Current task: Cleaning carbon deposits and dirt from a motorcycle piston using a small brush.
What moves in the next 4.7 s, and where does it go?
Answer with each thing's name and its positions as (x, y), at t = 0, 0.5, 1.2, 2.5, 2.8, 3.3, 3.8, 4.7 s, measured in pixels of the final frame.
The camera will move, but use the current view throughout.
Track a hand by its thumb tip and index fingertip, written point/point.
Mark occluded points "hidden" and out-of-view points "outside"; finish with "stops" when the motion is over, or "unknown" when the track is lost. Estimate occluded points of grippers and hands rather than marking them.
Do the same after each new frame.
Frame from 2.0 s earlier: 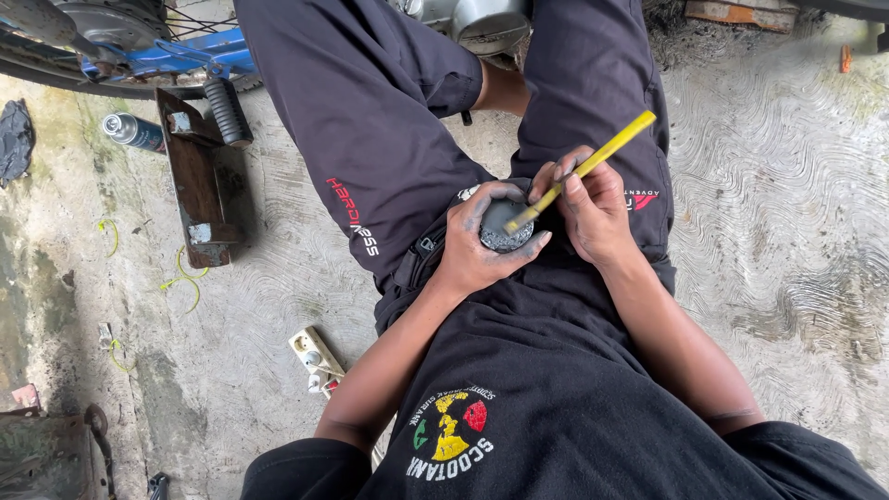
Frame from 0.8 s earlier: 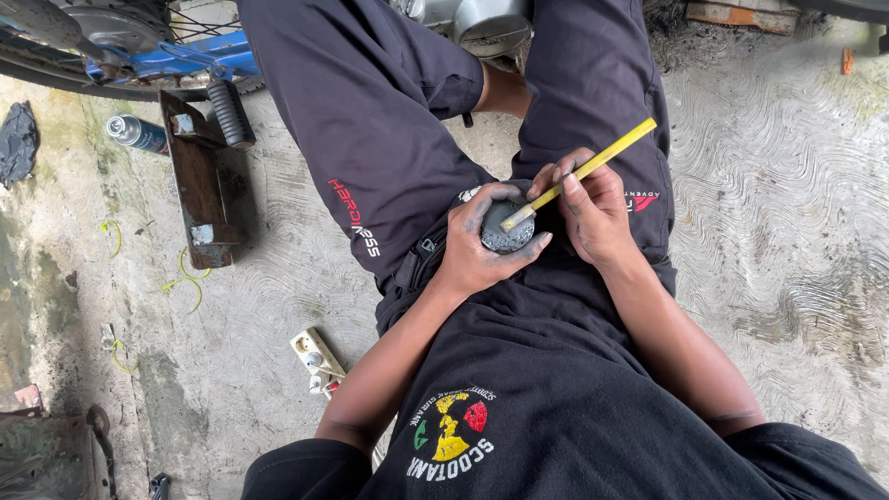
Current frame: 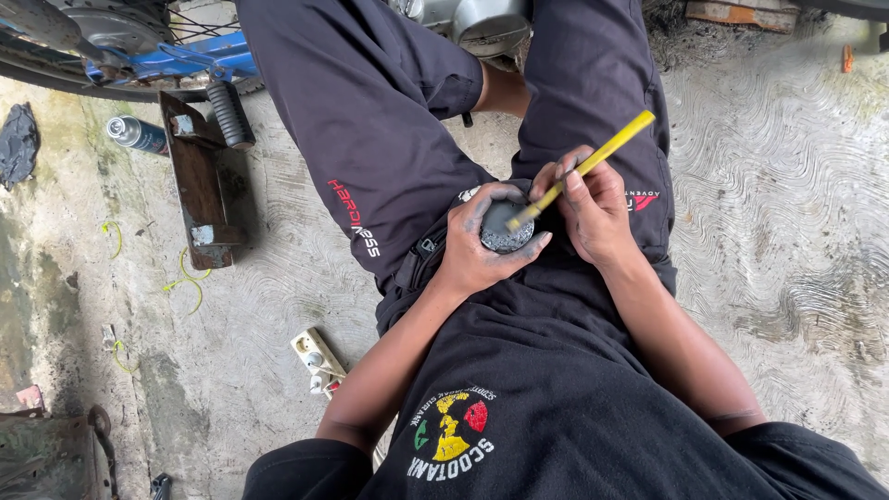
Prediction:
small yellow-handled brush: (581, 171) (579, 173) (579, 173) (584, 171) (587, 175) (601, 230) (589, 243) (586, 237)
left hand: (547, 235)/(523, 198) (548, 235)/(523, 199) (548, 236)/(524, 200) (548, 236)/(524, 200) (547, 236)/(522, 198) (539, 236)/(519, 199) (542, 234)/(509, 176) (542, 232)/(484, 155)
right hand: (567, 174)/(560, 178) (569, 177)/(560, 182) (564, 179)/(560, 182) (581, 174)/(566, 181) (579, 188)/(565, 189) (547, 248)/(550, 238) (542, 245)/(545, 239) (541, 242)/(546, 235)

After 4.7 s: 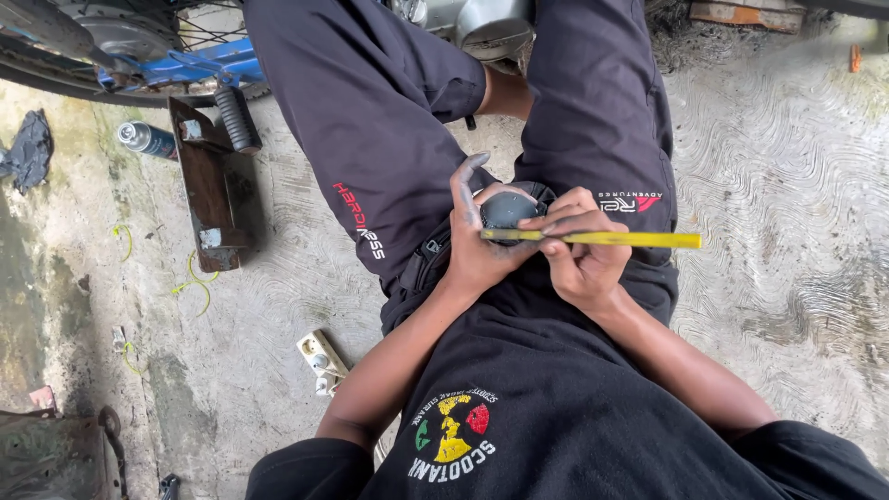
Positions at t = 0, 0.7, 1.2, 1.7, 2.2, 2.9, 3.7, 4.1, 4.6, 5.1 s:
small yellow-handled brush: (590, 237) (585, 235) (608, 231) (619, 233) (600, 228) (606, 236) (615, 236) (614, 250) (587, 237) (596, 240)
right hand: (545, 242)/(551, 236) (537, 238)/(544, 231) (557, 233)/(560, 226) (565, 236)/(565, 231) (554, 231)/(556, 230) (554, 237)/(558, 235) (562, 237)/(566, 233) (556, 244)/(564, 240) (540, 232)/(549, 231) (548, 231)/(555, 231)

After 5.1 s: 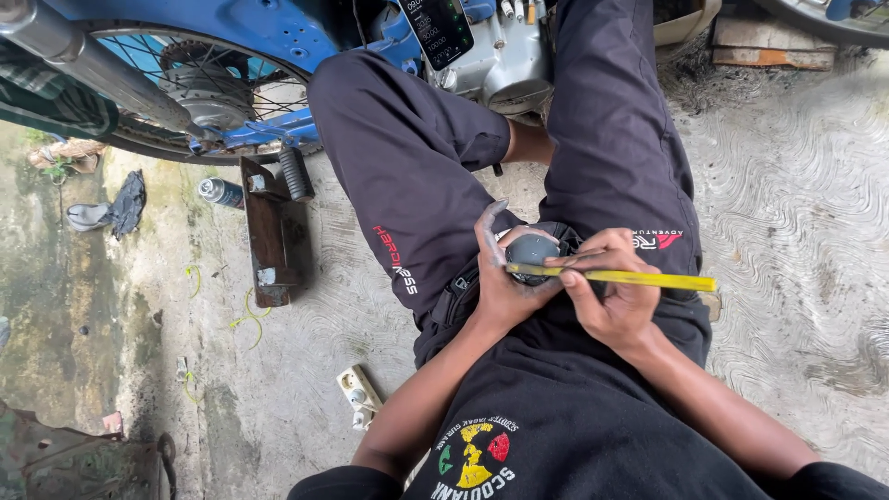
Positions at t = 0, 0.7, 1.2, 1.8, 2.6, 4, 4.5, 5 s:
small yellow-handled brush: (610, 276) (609, 273) (632, 261) (626, 245) (622, 219) (597, 218) (603, 213) (608, 214)
left hand: (569, 271)/(507, 201) (569, 269)/(506, 199) (569, 271)/(508, 201) (566, 268)/(514, 200) (574, 264)/(519, 204) (569, 273)/(522, 207) (573, 271)/(525, 209) (579, 276)/(534, 216)
right hand: (563, 267)/(570, 268) (562, 269)/(570, 269) (587, 262)/(592, 267) (592, 251)/(599, 248) (599, 227)/(601, 215) (565, 247)/(571, 223) (582, 226)/(574, 211) (584, 226)/(585, 217)

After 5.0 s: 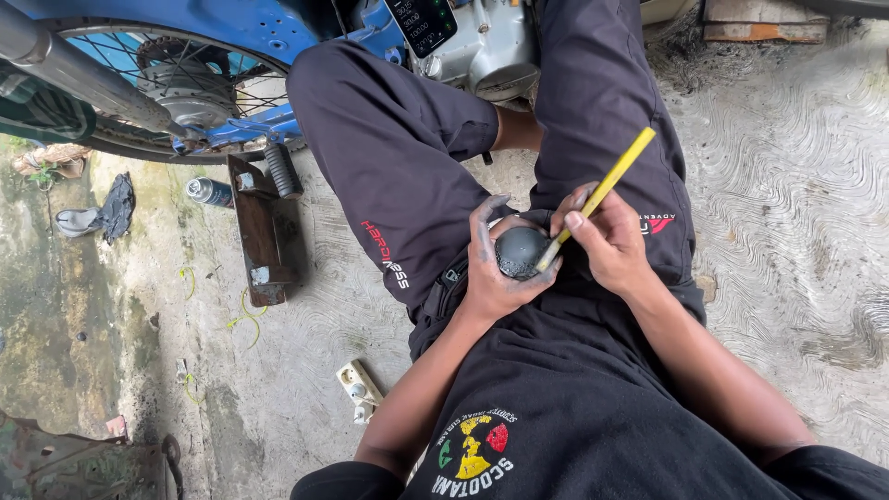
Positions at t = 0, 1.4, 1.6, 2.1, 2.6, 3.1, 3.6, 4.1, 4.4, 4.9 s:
left hand: (566, 264)/(519, 206) (554, 251)/(505, 199) (571, 258)/(512, 204) (564, 256)/(506, 198) (551, 248)/(510, 207) (553, 256)/(515, 204) (558, 260)/(505, 192) (557, 260)/(503, 192) (565, 264)/(510, 198) (571, 250)/(507, 201)
right hand: (571, 214)/(572, 204) (555, 234)/(564, 225) (567, 214)/(573, 209) (559, 229)/(566, 220) (549, 245)/(560, 234) (558, 226)/(568, 218) (571, 211)/(577, 206) (566, 217)/(573, 212) (559, 227)/(568, 219) (553, 241)/(564, 229)

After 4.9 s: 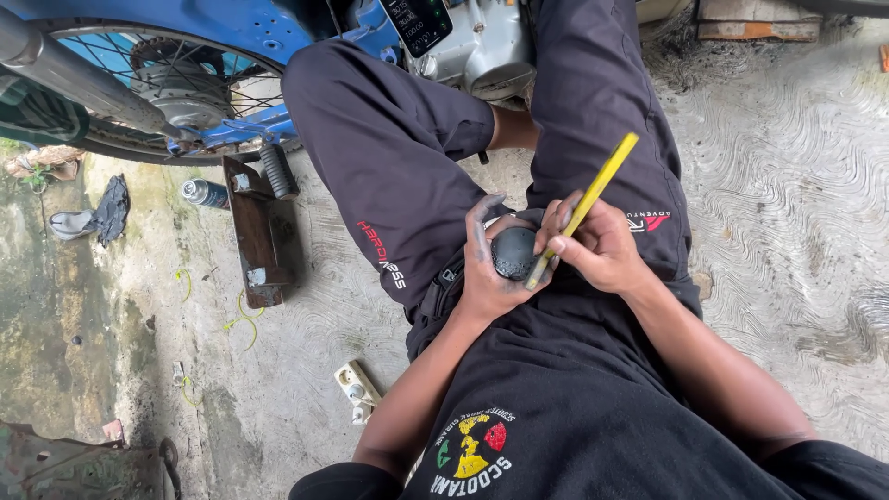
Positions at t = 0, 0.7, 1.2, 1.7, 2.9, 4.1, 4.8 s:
small yellow-handled brush: (582, 211) (586, 206) (599, 202) (588, 208) (589, 209) (597, 207) (598, 211)
left hand: (565, 249)/(502, 201) (552, 260)/(497, 194) (551, 262)/(499, 196) (557, 265)/(499, 198) stops
right hand: (548, 240)/(559, 228) (550, 233)/(565, 224) (560, 222)/(572, 215) (555, 229)/(567, 223) (556, 229)/(567, 224) (559, 235)/(572, 230) (563, 237)/(574, 231)

